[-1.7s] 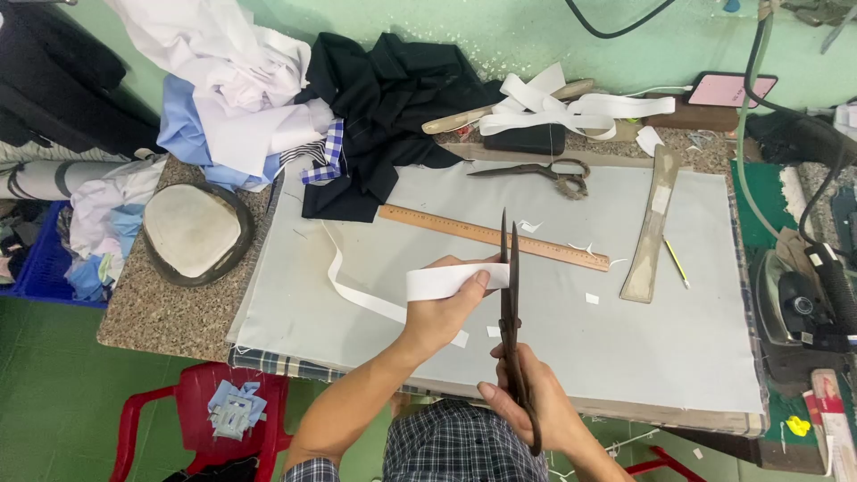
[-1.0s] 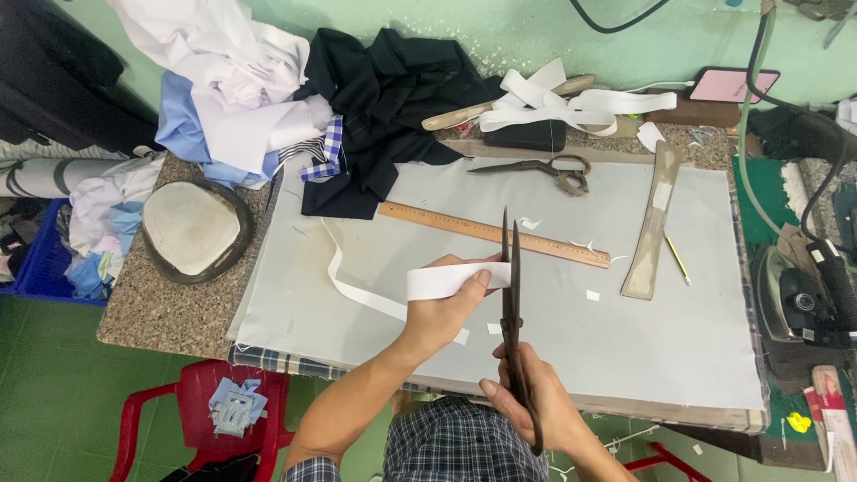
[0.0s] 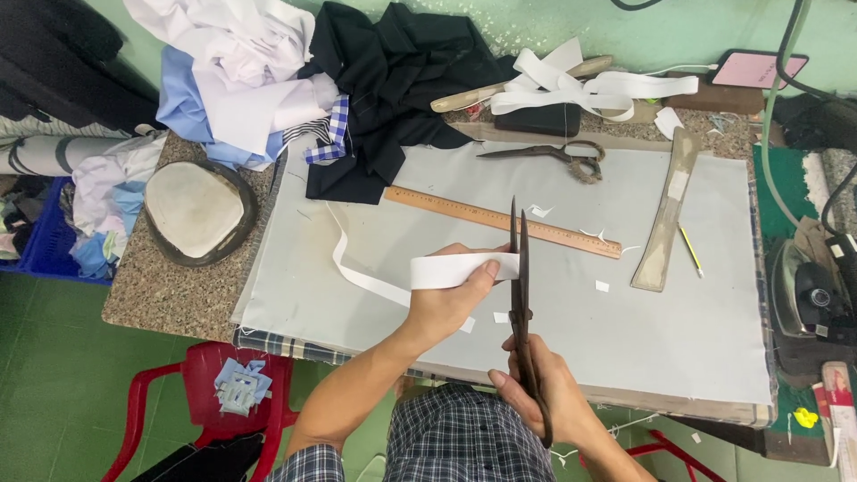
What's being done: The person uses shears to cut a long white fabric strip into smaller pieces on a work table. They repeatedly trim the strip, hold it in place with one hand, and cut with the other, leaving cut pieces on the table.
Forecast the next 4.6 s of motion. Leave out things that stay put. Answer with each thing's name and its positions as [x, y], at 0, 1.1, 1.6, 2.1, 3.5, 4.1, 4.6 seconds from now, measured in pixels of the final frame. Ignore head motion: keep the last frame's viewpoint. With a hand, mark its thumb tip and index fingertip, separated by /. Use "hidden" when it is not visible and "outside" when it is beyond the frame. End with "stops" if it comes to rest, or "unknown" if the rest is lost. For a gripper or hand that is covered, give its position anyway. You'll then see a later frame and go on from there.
large dark tailor's shears: [521, 316] [523, 319] [526, 321] [527, 322] [532, 327] stops
left hand: [493, 264]/[486, 276] [493, 268]/[476, 285] [494, 269]/[477, 285] [495, 267]/[471, 286] stops
right hand: [493, 374]/[503, 357] [500, 377]/[510, 361] [505, 375]/[515, 362] [510, 374]/[518, 365] [519, 376]/[527, 369] [521, 376]/[530, 370] [525, 380]/[532, 370]

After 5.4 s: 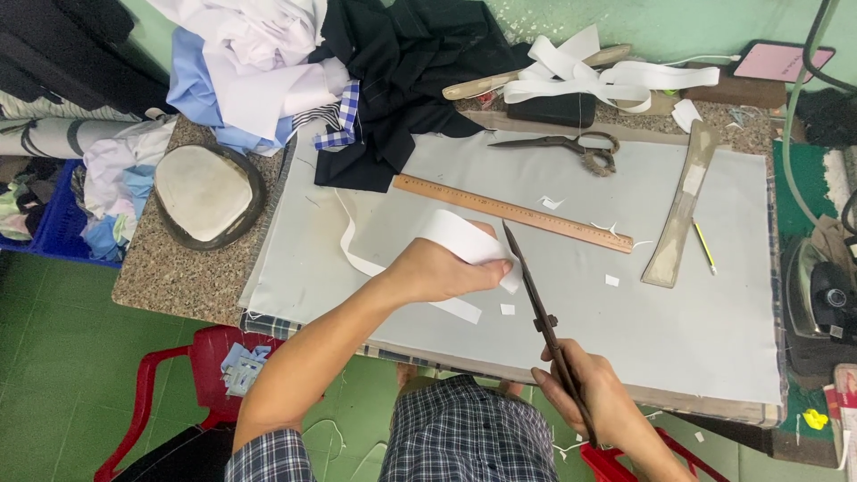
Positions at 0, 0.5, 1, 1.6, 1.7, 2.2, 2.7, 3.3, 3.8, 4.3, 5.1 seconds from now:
large dark tailor's shears: [545, 325] [545, 326] [545, 326] [545, 327] [545, 328] [544, 327] [604, 276] [616, 267] [607, 261] [532, 336] [521, 313]
folded white fabric strip: [473, 242] [474, 240] [475, 238] [475, 239] [475, 239] [476, 239] [505, 285] [521, 308] [541, 329] [521, 297] [507, 271]
left hand: [506, 265]/[482, 272] [505, 266]/[484, 271] [502, 265]/[487, 271] [502, 268]/[495, 271] [502, 268]/[496, 272] [503, 268]/[485, 273] [467, 239]/[483, 233] [537, 341]/[529, 263] [538, 332]/[536, 319] [518, 254]/[520, 261] [501, 227]/[497, 242]
right hand: [537, 373]/[543, 366] [537, 375]/[546, 369] [537, 376]/[545, 373] [538, 376]/[548, 370] [539, 377]/[550, 373] [538, 378]/[548, 374] [549, 328]/[573, 308] [555, 328]/[579, 306] [554, 330]/[572, 272] [514, 401]/[498, 329] [503, 374]/[508, 359]

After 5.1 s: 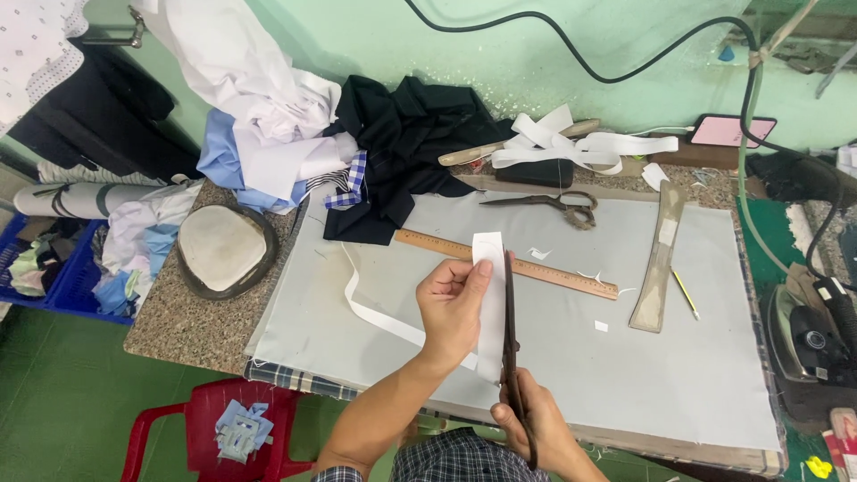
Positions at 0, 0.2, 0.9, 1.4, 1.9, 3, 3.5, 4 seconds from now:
left hand: [485, 266]/[482, 280] [483, 266]/[480, 278] [480, 271]/[477, 285] [478, 274]/[474, 294] [494, 292]/[487, 313] [494, 291]/[490, 306] [493, 292]/[488, 306] [500, 296]/[495, 308]
right hand: [494, 407]/[501, 396] [493, 405]/[500, 394] [494, 404]/[497, 388] [493, 406]/[497, 394] [491, 418]/[490, 375] [493, 401]/[498, 386] [492, 398]/[499, 387] [496, 413]/[491, 370]

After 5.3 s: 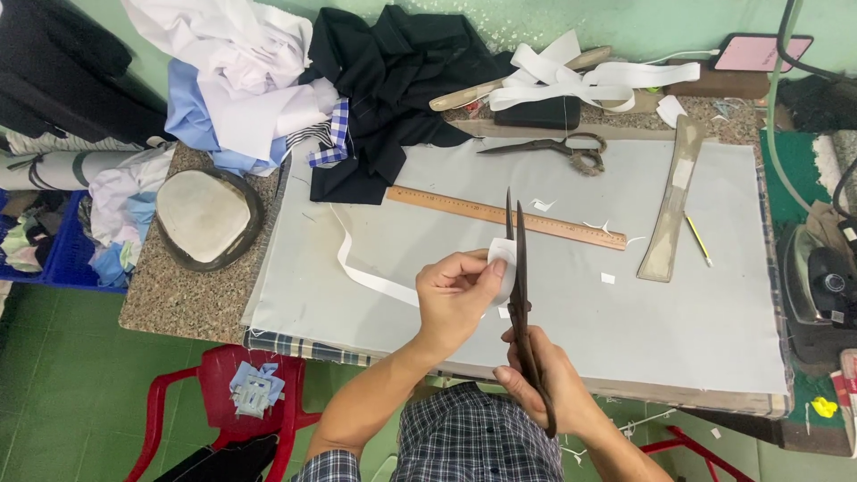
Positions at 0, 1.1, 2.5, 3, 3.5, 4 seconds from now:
folded white fabric strip: [503, 269] [500, 272] [492, 279] [488, 282] [482, 285] [480, 288]
left hand: [499, 265]/[494, 278] [499, 267]/[493, 278] [496, 266]/[487, 280] [493, 267]/[488, 276] [490, 268]/[479, 277] [488, 271]/[470, 280]
right hand: [498, 369]/[503, 345] [501, 364]/[508, 349] [508, 367]/[516, 352] stops

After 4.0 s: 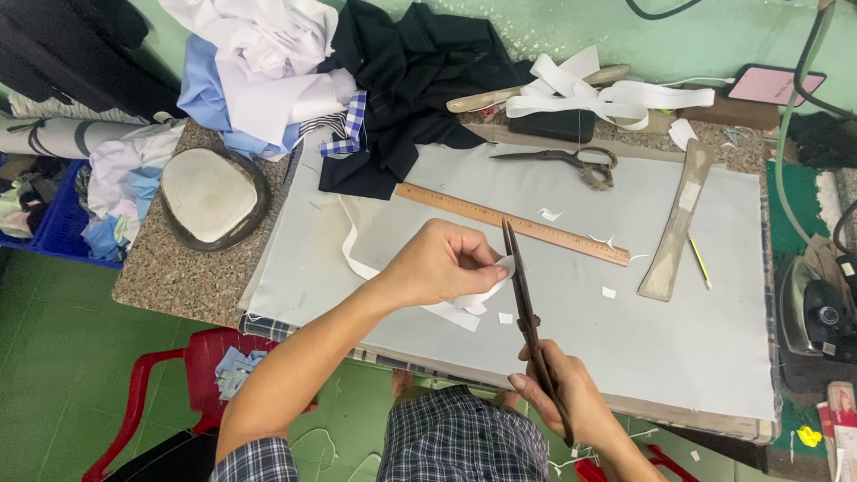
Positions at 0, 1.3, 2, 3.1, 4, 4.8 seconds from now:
large dark tailor's shears: [528, 324] [781, 334] [808, 334] [579, 299] [579, 309] [583, 348]
folded white fabric strip: [490, 291] [581, 346] [701, 351] [508, 295] stops
left hand: [505, 274]/[487, 281] [517, 279]/[513, 259] [664, 393]/[640, 302] [478, 368]/[476, 361] [536, 356]/[536, 318] [536, 372]/[536, 332]
right hand: [514, 376]/[521, 363] [661, 359]/[710, 348] [744, 406]/[771, 370] [565, 334]/[578, 325] [558, 346]/[574, 337] [580, 389]/[574, 381]

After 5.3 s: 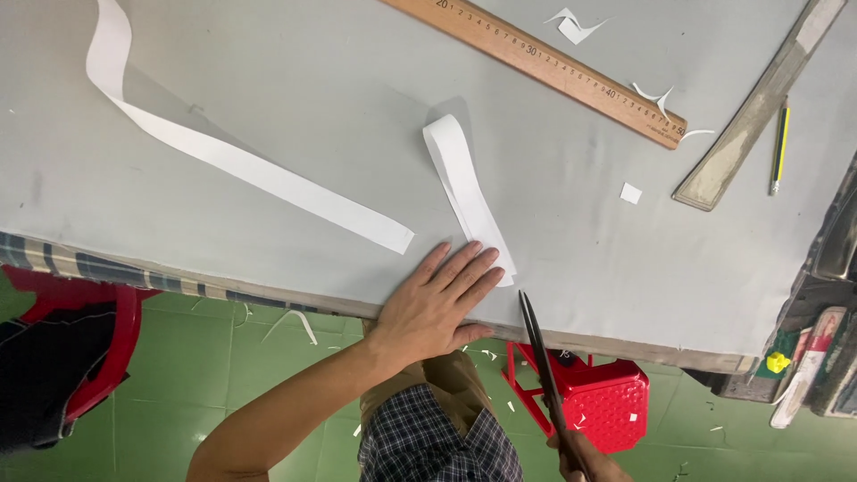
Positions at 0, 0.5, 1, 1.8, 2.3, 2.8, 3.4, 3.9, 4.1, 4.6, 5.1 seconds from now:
large dark tailor's shears: [552, 395] [537, 368] [538, 364] [540, 369] [541, 368] [547, 359] [548, 358] [550, 348] [551, 347] [554, 348] [549, 340]
right hand: [564, 436]/[547, 452] [538, 421]/[524, 400] [537, 416]/[528, 401] [535, 425]/[530, 409] [544, 423]/[532, 416] [547, 415]/[538, 400] [547, 417]/[540, 401] [556, 410]/[542, 381] [555, 406]/[543, 391] [563, 411]/[549, 390] [554, 401]/[547, 385]

